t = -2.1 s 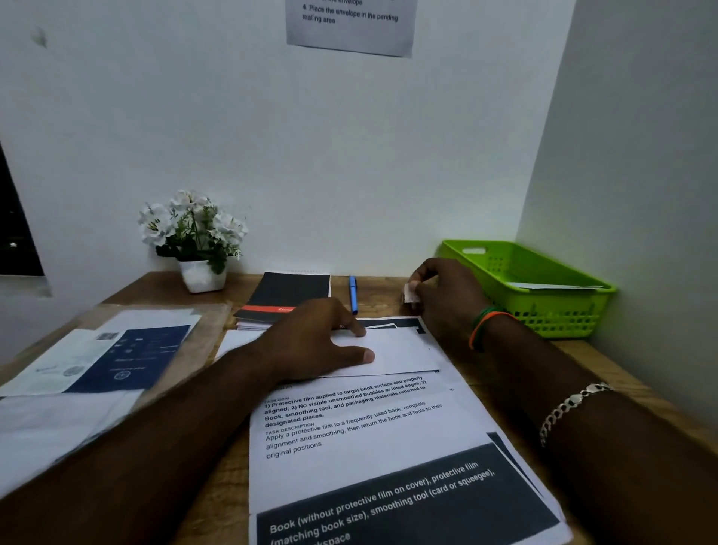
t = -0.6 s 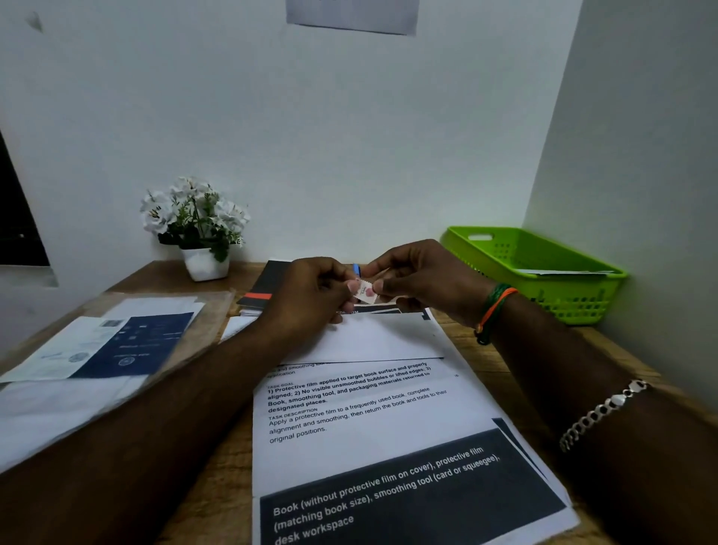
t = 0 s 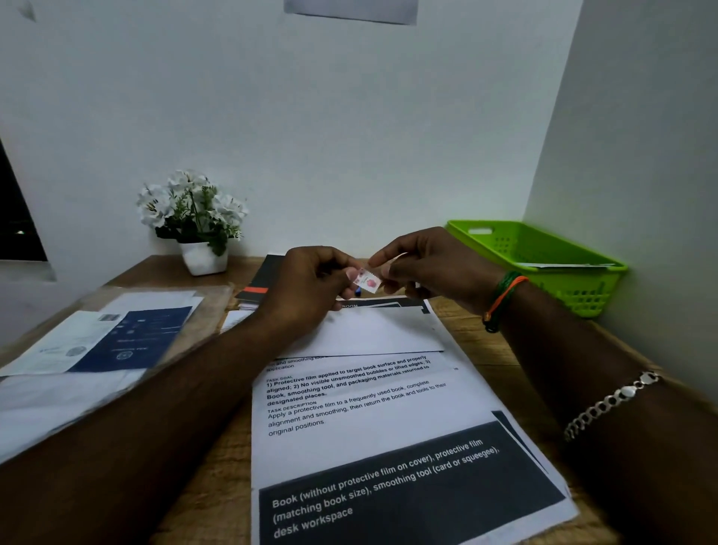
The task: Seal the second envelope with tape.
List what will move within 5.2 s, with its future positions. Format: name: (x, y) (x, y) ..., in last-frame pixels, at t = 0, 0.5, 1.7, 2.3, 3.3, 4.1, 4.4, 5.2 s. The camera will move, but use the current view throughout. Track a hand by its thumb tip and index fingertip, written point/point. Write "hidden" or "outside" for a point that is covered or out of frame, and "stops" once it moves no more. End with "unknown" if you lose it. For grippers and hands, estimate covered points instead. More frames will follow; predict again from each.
small white and red stamp: (368, 282) (403, 286) (409, 309) (410, 306) hidden (414, 317) stops
sealed white envelope: (334, 334) (334, 334) (317, 333) stops
left hand: (348, 272)/(355, 272) (376, 272)/(378, 263) (410, 324)/(398, 304) (409, 325)/(398, 306) (411, 322)/(404, 315) stops
right hand: (385, 271)/(375, 268) (404, 283)/(410, 281) (412, 314)/(421, 308) (413, 305)/(419, 304) (410, 315)/(417, 307) (422, 283)/(431, 291) (411, 317)/(427, 310) (425, 317)/(430, 314)

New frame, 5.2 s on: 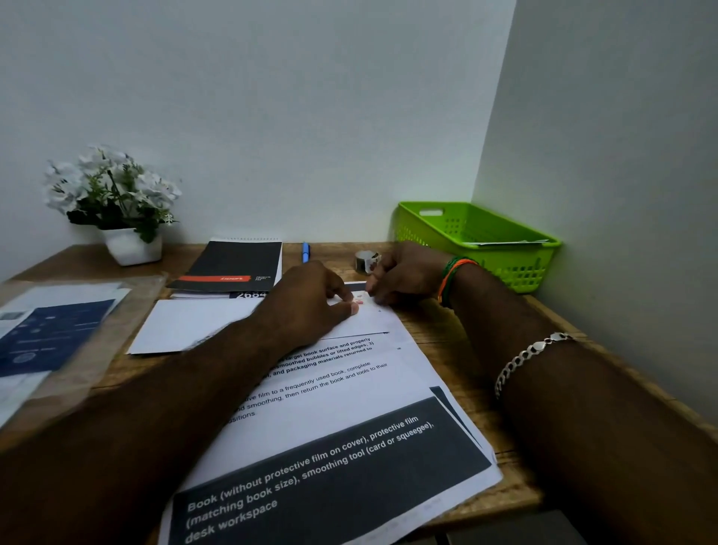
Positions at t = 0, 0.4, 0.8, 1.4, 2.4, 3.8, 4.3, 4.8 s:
small white and red stamp: (359, 300) (358, 301) (358, 301) (360, 300) (360, 299) (352, 293) (362, 251) (342, 91)
sealed white envelope: (258, 320) (259, 321) (259, 321) (260, 321) (260, 321) (261, 318) (281, 297) (309, 223)
left hand: (359, 304)/(353, 299) (359, 305)/(353, 299) (356, 302)/(353, 296) (357, 303)/(352, 298) (358, 306)/(357, 289) (331, 300)/(331, 277) (306, 260)/(300, 256) (298, 149)/(295, 152)
right hand: (373, 298)/(377, 295) (363, 307)/(373, 295) (362, 304)/(373, 294) (370, 297)/(378, 293) (365, 299)/(373, 291) (356, 301)/(363, 287) (362, 252)/(359, 243) (370, 228)/(365, 239)

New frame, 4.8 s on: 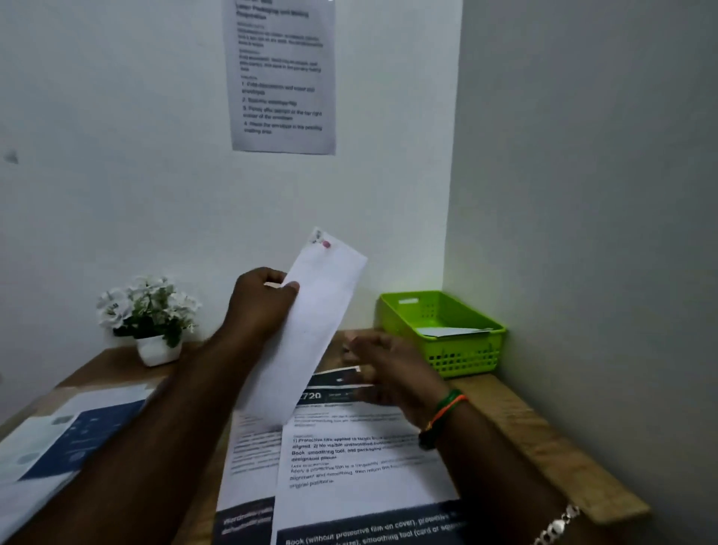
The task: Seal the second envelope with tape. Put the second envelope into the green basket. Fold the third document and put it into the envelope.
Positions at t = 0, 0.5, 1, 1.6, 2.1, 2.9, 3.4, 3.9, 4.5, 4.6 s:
small white and red stamp: (322, 239) (333, 207) (413, 276) hidden hidden hidden hidden hidden hidden hidden
sealed white envelope: (303, 326) (354, 301) (452, 300) (445, 328) (470, 329) stops
printed sheet about book film: (361, 455) (361, 455) (455, 459) (414, 443) (353, 449) (319, 431) (321, 449) (324, 450) (301, 445) (294, 443)
left hand: (292, 280)/(290, 282) (327, 258)/(322, 258) (428, 436)/(411, 383) (386, 434)/(369, 394) (319, 445)/(307, 403) (290, 411)/(288, 367) (300, 414)/(269, 406) (288, 417)/(290, 386) (288, 391)/(289, 366) (302, 377)/(295, 359)
right hand: (344, 338)/(341, 345) (366, 351)/(359, 356) (476, 317)/(475, 313) (461, 325)/(483, 319) (382, 329)/(392, 332) (341, 372)/(346, 362) (337, 401)/(339, 392) (321, 397)/(326, 390) (313, 376)/(320, 374) (308, 371)/(316, 370)

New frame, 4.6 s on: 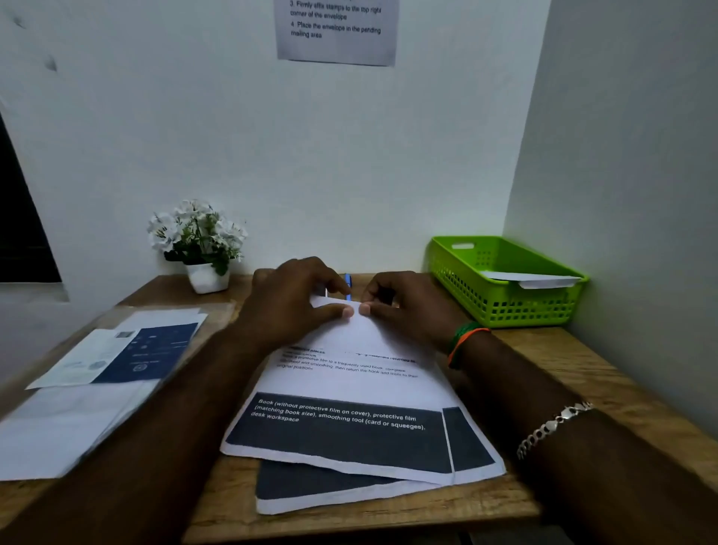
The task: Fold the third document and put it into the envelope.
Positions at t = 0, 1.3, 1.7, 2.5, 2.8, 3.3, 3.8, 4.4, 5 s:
printed sheet about book film: (348, 376) (345, 365) (346, 373) (373, 345) (361, 349) (354, 340) (361, 368) (367, 365) (373, 332)
left hand: (356, 311)/(349, 293) (341, 313)/(316, 317) (334, 356)/(334, 332) (317, 288)/(312, 295) (347, 305)/(342, 303) (334, 311)/(327, 307) (358, 344)/(319, 357) (343, 358)/(341, 341) (328, 296)/(314, 296)
right hand: (361, 306)/(369, 306) (393, 291)/(406, 307) (387, 344)/(389, 337) (388, 300)/(395, 303) (375, 305)/(383, 309) (413, 308)/(416, 305) (417, 368)/(406, 352) (371, 343)/(385, 344) (379, 305)/(389, 308)

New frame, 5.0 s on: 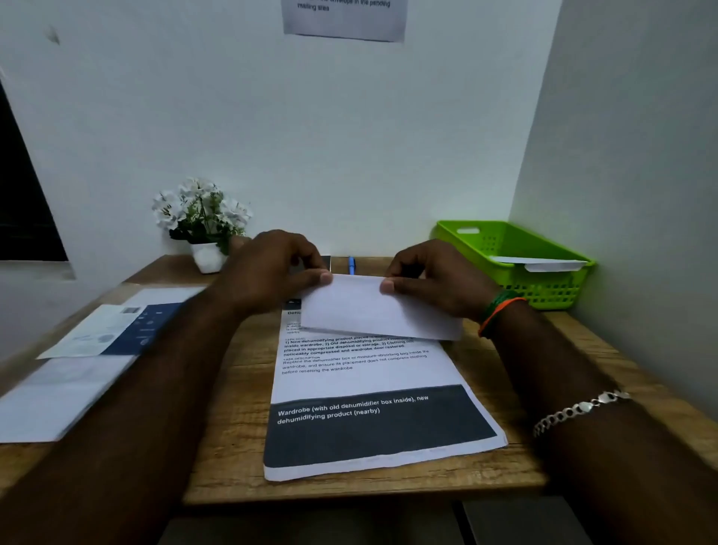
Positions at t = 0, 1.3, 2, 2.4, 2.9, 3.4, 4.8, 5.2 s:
printed sheet about book film: (378, 308) (341, 331) (349, 335) stops
white envelope with yellow flap strip: (62, 393) (62, 393) (62, 393) (58, 402) (63, 395) (39, 361) (229, 271) (275, 293)
left hand: (333, 275)/(319, 274) (324, 322)/(319, 321) outside outside outside (8, 390)/outside (283, 312)/(262, 184) (309, 320)/(323, 235)
right hand: (384, 284)/(394, 288) (382, 329)/(385, 330) (60, 444)/(39, 429) (54, 444)/(52, 410) (61, 417)/(70, 415) (10, 379)/(19, 393) (351, 264)/(340, 261) (375, 269)/(370, 267)

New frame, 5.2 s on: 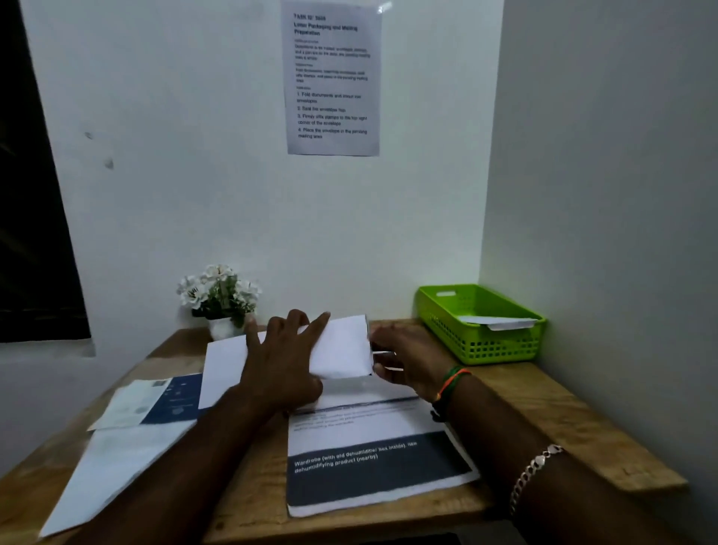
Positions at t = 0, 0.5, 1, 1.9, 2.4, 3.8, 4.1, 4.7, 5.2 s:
printed sheet about book film: (357, 391) (357, 391) (357, 391) (345, 387) (371, 367) (362, 341) (367, 349) (363, 350) hidden
white envelope with yellow flap strip: (286, 360) (280, 364) (292, 362) (254, 363) (248, 370) (265, 367) (261, 370) (264, 370) (283, 367)
left hand: (316, 382)/(324, 309) (337, 386)/(345, 309) (344, 394)/(346, 315) (292, 379)/(307, 316) (294, 379)/(303, 321) (309, 392)/(327, 320) (307, 390)/(321, 316) (311, 387)/(327, 315) (331, 390)/(339, 314)
right hand: (367, 336)/(363, 334) (359, 333)/(348, 337) (348, 357)/(345, 337) (374, 387)/(383, 366) (397, 355)/(402, 347) (399, 320)/(400, 315) (404, 309)/(402, 313) (380, 344)/(380, 346) (384, 335)/(380, 323)

